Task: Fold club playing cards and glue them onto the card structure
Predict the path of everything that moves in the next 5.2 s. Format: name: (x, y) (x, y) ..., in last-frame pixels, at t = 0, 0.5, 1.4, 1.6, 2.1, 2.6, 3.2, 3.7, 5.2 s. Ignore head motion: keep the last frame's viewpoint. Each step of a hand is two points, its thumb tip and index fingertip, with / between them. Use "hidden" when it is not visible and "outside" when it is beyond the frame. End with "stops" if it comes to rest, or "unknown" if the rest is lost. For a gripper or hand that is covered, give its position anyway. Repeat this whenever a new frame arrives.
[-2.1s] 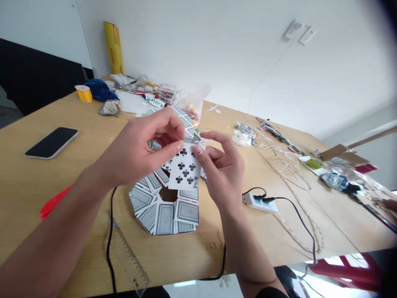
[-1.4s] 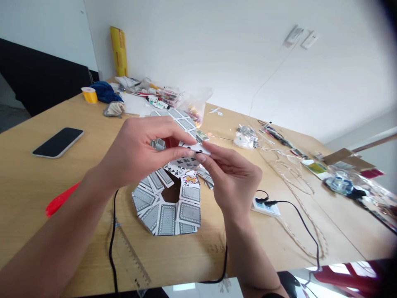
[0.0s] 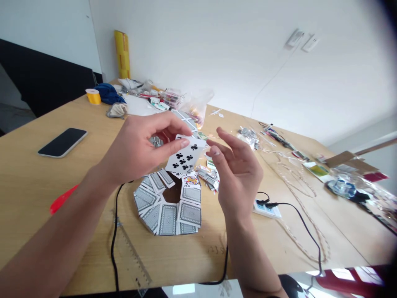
seven of clubs playing card: (185, 156) (189, 165) (186, 166) (186, 165) (190, 166) (195, 161) (185, 168) (181, 166) (192, 164)
left hand: (186, 140)/(189, 137) (192, 148)/(195, 147) (189, 151)/(193, 149) (187, 149)/(192, 147) (187, 152)/(193, 149) (179, 137)/(179, 142) (187, 155)/(189, 161) (185, 150)/(183, 157) (192, 148)/(180, 162)
right hand: (212, 149)/(219, 135) (200, 155)/(205, 145) (199, 159)/(202, 146) (200, 158)/(202, 145) (199, 158)/(204, 144) (206, 153)/(211, 143) (194, 156)/(201, 145) (197, 159)/(197, 145) (199, 156)/(206, 145)

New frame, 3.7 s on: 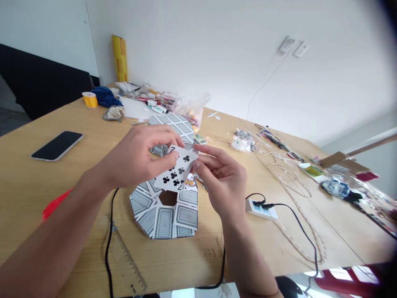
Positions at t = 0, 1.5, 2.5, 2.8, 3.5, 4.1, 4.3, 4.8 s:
seven of clubs playing card: (176, 168) (187, 166) (182, 166) (183, 168) (180, 169) (178, 170) (179, 175) (178, 174)
left hand: (179, 152)/(178, 160) (187, 150)/(175, 164) (176, 150)/(164, 164) (179, 151)/(167, 166) (179, 154)/(168, 166) (179, 157)/(171, 168) (181, 160)/(173, 172) (176, 156)/(169, 168)
right hand: (192, 162)/(192, 147) (194, 158)/(201, 148) (210, 150)/(212, 146) (195, 157)/(198, 147) (197, 164)/(196, 151) (192, 163)/(193, 151) (187, 165)/(192, 153) (195, 168)/(195, 152)

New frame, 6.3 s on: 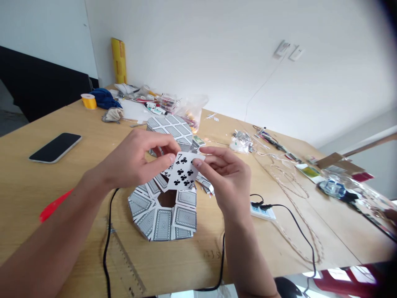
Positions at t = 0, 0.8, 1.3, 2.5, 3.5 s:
seven of clubs playing card: (184, 171) (180, 170) (179, 171) (184, 156) (191, 177)
left hand: (176, 155)/(177, 162) (176, 156)/(168, 165) (181, 154)/(184, 156) (182, 151)/(180, 161) (190, 180)/(187, 176)
right hand: (193, 162)/(200, 151) (194, 160)/(193, 152) (188, 159)/(191, 158) (193, 160)/(200, 154) (203, 177)/(197, 176)

